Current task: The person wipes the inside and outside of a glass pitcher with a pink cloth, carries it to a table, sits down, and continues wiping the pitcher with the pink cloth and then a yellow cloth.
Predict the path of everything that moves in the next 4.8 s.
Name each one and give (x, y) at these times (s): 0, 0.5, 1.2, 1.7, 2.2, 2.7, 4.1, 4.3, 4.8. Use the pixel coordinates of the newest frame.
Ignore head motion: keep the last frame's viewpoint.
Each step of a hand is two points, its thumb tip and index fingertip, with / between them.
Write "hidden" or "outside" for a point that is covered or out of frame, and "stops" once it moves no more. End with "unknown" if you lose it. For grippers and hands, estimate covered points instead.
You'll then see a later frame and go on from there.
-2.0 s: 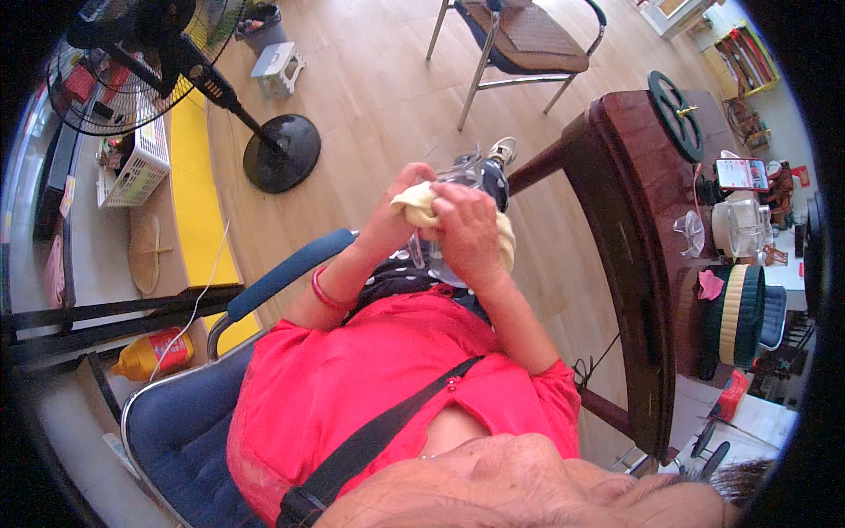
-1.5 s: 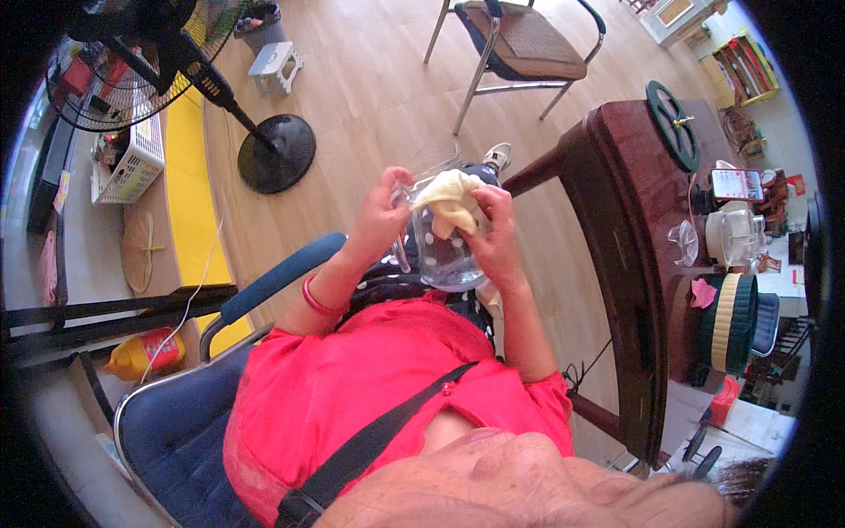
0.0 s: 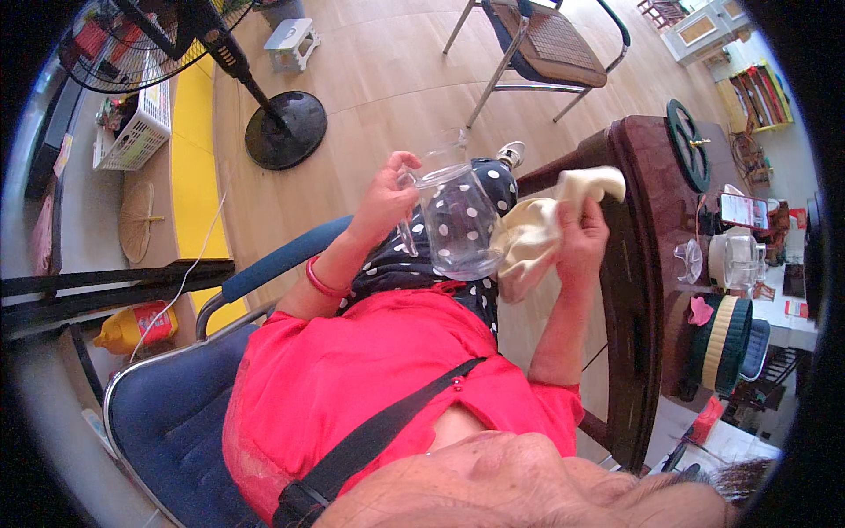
clear glass pitcher: (453, 215) (456, 222) (461, 231) (467, 225) (452, 223) (423, 264) (417, 287) (415, 283) (420, 275)
pale yellow cloth: (544, 227) (440, 196) (482, 202) (497, 230) (483, 236) (486, 238) (475, 240) (471, 236) (464, 223)
left hand: (420, 192)/(421, 167) (432, 188)/(426, 159) (433, 209)/(435, 183) (427, 215)/(427, 198) (434, 190)/(433, 157) (456, 184)/(479, 159) (413, 207)/(445, 189) (411, 216)/(433, 200) (387, 264)/(398, 233)
right hand: (557, 208)/(557, 195) (439, 192)/(479, 151) (476, 190)/(472, 186) (455, 243)/(476, 193) (447, 236)/(461, 193) (441, 259)/(435, 224) (445, 261)/(438, 240) (447, 248)/(436, 233) (458, 262)/(434, 220)

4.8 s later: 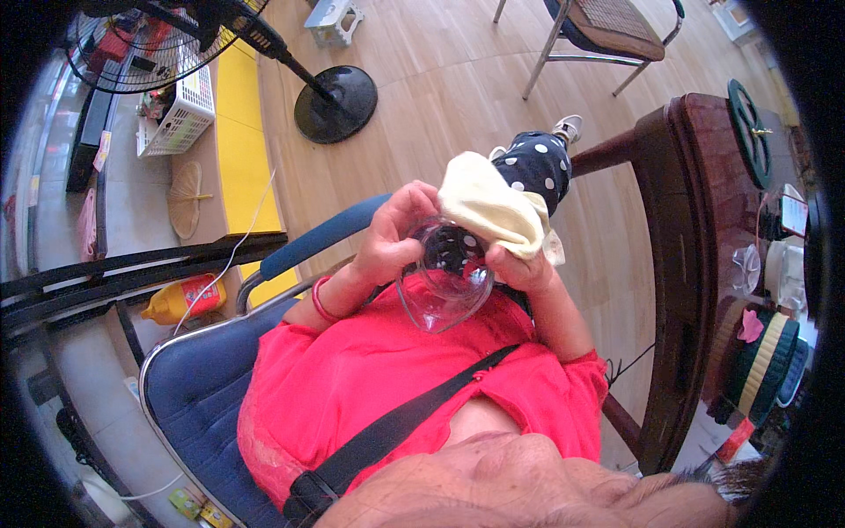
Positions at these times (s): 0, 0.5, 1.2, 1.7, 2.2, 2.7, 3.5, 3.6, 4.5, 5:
clear glass pitcher: (449, 263) (451, 259) (452, 277) (453, 272) (451, 281) (450, 285) (447, 271) (447, 273) (443, 275) (447, 253)
pale yellow cloth: (496, 209) (498, 204) (498, 208) (527, 237) (516, 223) (508, 251) (502, 229) (501, 226) (524, 240) (533, 236)
left hand: (417, 248)/(428, 217) (423, 252)/(431, 233) (414, 270)/(432, 259) (413, 282)/(430, 262) (415, 295)/(439, 282) (410, 293)/(428, 273) (410, 274)/(420, 255) (410, 275)/(421, 256) (463, 263)/(484, 252) (439, 162)/(443, 181)
right hand: (487, 253)/(466, 205) (456, 176)/(448, 189) (473, 197)/(465, 193) (509, 258)/(503, 236) (496, 231)/(486, 211) (472, 302)/(474, 251) (466, 269)/(458, 231) (460, 258)/(451, 224) (454, 216)/(445, 204) (493, 234)/(487, 211)

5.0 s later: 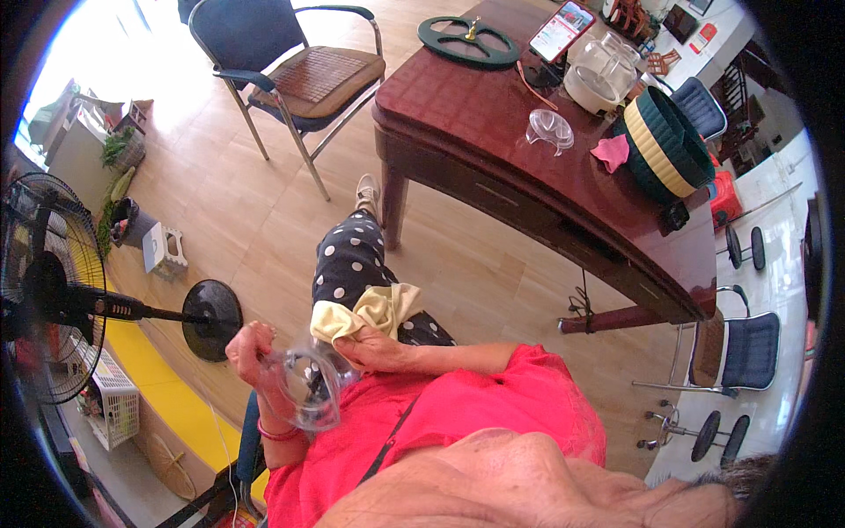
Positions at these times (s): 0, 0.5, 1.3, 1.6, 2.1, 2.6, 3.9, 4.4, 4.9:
clear glass pitcher: (312, 383) (299, 338) (313, 327) (328, 320) (300, 301) (307, 309) (314, 334) (331, 351) (332, 331)
pale yellow cloth: (363, 314) (330, 296) (308, 318) (346, 297) (339, 270) (370, 298) (387, 323) stops
left hand: (251, 335)/(267, 343) (244, 317)/(255, 321) (252, 303)/(275, 317) (301, 310)/(299, 310) (346, 292)/(331, 308) (353, 301)/(341, 309) (364, 312)/(343, 310) (343, 304)/(318, 260) (352, 363)/(324, 315)
right hand: (334, 341)/(320, 330) (316, 313)/(302, 294) (312, 339)/(301, 322) (347, 287)/(344, 274) (328, 256)/(345, 257) (366, 285)/(365, 277) (383, 342)/(366, 326) (375, 324)/(371, 319) (370, 336)/(367, 336)

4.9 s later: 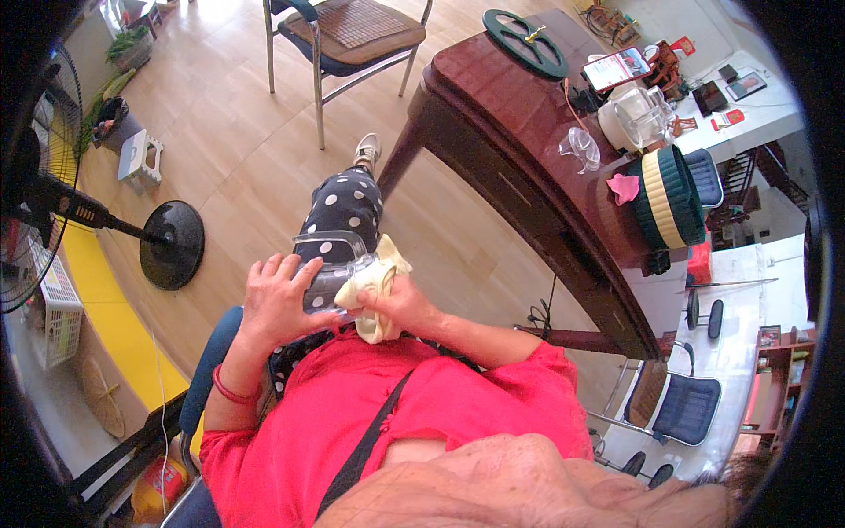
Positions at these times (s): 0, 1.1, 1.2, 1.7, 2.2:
clear glass pitcher: (321, 280) (313, 260) (308, 267) (298, 271) (302, 278)
pale yellow cloth: (376, 285) (382, 270) (383, 268) (361, 288) (363, 289)
left hand: (337, 318)/(318, 260) (344, 292)/(334, 235) (345, 302)/(339, 236) (335, 300)/(332, 248) (341, 301)/(334, 243)
right hand: (361, 294)/(355, 294) (384, 254)/(366, 252) (384, 251)/(365, 251) (350, 316)/(334, 293) (355, 320)/(335, 288)

